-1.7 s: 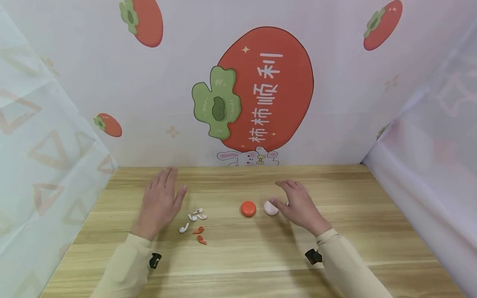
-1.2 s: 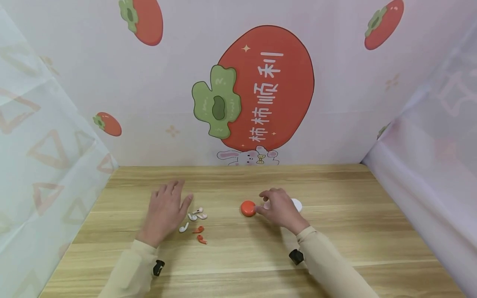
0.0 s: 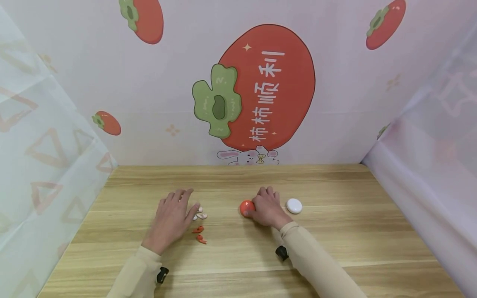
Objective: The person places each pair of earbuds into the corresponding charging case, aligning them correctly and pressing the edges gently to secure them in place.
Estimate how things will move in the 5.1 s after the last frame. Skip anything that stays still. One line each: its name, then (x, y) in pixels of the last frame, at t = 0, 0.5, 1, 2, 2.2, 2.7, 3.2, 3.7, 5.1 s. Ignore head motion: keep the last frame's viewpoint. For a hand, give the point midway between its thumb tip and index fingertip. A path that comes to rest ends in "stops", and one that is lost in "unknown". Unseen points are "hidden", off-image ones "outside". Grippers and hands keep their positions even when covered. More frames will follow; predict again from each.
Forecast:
left hand: (195, 198) (198, 196) (207, 194) (236, 197) (239, 197) (241, 199) (241, 201) (242, 202) (238, 198)

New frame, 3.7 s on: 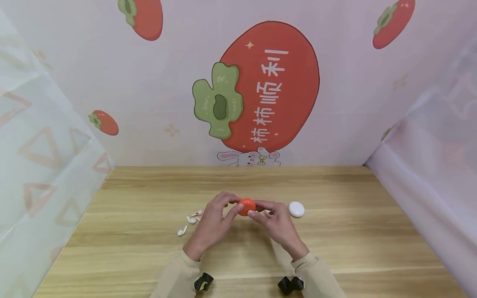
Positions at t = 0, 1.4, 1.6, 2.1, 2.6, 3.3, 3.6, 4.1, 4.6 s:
red earbud: (199, 233) (199, 233) (199, 233) (199, 233) (199, 233) (199, 233) (199, 231) (200, 228) (215, 211)
left hand: (243, 206) (239, 201) (239, 201) (229, 195) (217, 198) (203, 224) (203, 229) (201, 236) (217, 217)

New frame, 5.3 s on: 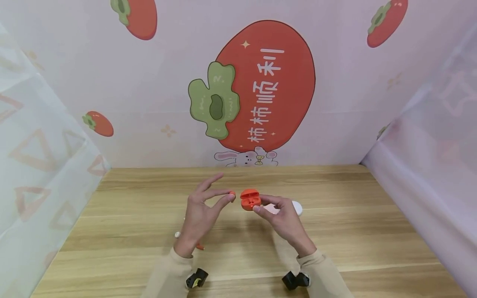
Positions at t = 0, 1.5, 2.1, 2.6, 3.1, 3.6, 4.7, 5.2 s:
red earbud: (233, 195) (241, 199) (243, 200) (243, 200) (242, 201) (242, 202) hidden hidden
left hand: (234, 196) (241, 199) (243, 202) (243, 202) (242, 204) (239, 204) (207, 207) (200, 231)

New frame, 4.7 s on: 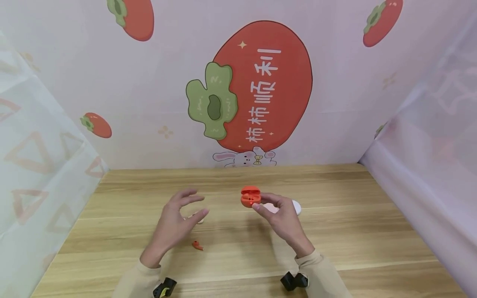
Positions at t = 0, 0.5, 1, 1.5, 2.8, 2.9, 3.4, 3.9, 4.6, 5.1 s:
round red charging case: (250, 197) (251, 196) (252, 196) (251, 196) (248, 199) (248, 199) (247, 200) (247, 201) (245, 201) (242, 203)
red earbud: (197, 246) (197, 246) (199, 247) (200, 246) (222, 196) (222, 195) (222, 195) (222, 193) (222, 193) (233, 196)
left hand: (206, 207) (199, 232) (197, 246) (198, 247) (222, 197) (221, 196) (221, 196) (224, 196) (225, 196) (233, 198)
right hand: (252, 203) (254, 202) (255, 200) (254, 200) (251, 203) (250, 204) (250, 204) (250, 204) (248, 206) (245, 208)

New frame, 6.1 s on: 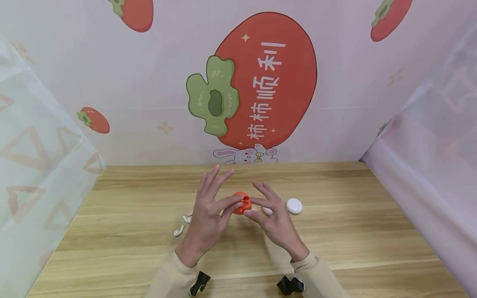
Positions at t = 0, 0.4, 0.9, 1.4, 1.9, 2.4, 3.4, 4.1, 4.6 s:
round red charging case: (242, 203) (241, 204) (240, 205) (243, 202) (243, 203) (241, 206) (242, 207) (245, 206) (254, 200)
left hand: (242, 202) (244, 205) (244, 207) (236, 197) (228, 193) (233, 199) (235, 202) (238, 202) (221, 188)
right hand: (244, 208) (244, 208) (243, 211) (246, 206) (246, 205) (244, 209) (244, 210) (246, 207) (257, 202)

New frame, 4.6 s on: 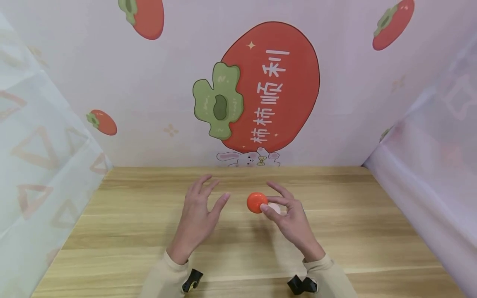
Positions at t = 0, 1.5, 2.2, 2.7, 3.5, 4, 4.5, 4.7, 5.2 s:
round red charging case: (257, 203) (331, 210) (336, 209) stops
left hand: (224, 190) (184, 197) (183, 197) (184, 197) (185, 197) (187, 197) stops
right hand: (260, 204) (338, 211) (345, 212) stops

